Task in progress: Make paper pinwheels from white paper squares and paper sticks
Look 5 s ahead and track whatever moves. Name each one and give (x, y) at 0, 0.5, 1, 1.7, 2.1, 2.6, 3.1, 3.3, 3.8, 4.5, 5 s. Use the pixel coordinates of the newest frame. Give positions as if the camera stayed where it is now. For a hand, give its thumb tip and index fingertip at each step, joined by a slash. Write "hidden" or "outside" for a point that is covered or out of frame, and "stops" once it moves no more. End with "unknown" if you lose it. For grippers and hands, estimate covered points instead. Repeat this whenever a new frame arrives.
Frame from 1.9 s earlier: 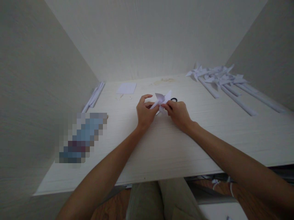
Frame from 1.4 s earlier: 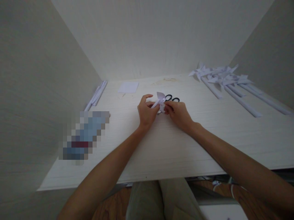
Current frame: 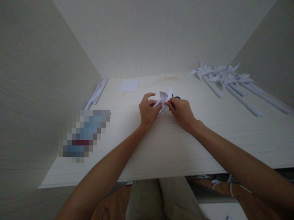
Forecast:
left hand: (162, 104)/(157, 96) (162, 104)/(157, 96) (160, 104)/(156, 96) (162, 104)/(158, 97) (163, 103)/(157, 97) (163, 103)/(157, 96) (161, 102)/(155, 93) (162, 101)/(155, 93) (163, 100)/(155, 93) (162, 101)/(152, 91) (161, 101)/(153, 92)

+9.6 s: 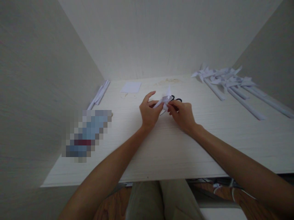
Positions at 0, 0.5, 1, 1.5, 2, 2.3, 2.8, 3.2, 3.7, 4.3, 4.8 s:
left hand: (164, 103)/(156, 92) (165, 105)/(158, 93) (164, 105)/(158, 94) (165, 105)/(159, 94) (165, 105)/(159, 94) (166, 104)/(162, 96) (165, 104)/(167, 100) (167, 107)/(168, 97) (166, 104)/(163, 95) (167, 103)/(160, 95) (167, 104)/(160, 96)
right hand: (169, 106)/(166, 108) (173, 107)/(168, 109) (173, 107)/(168, 109) (170, 107)/(168, 112) (170, 107)/(169, 111) (170, 106)/(169, 110) (170, 104)/(169, 109) (170, 103)/(172, 106) (169, 102)/(170, 105) (170, 104)/(168, 107) (169, 103)/(169, 108)

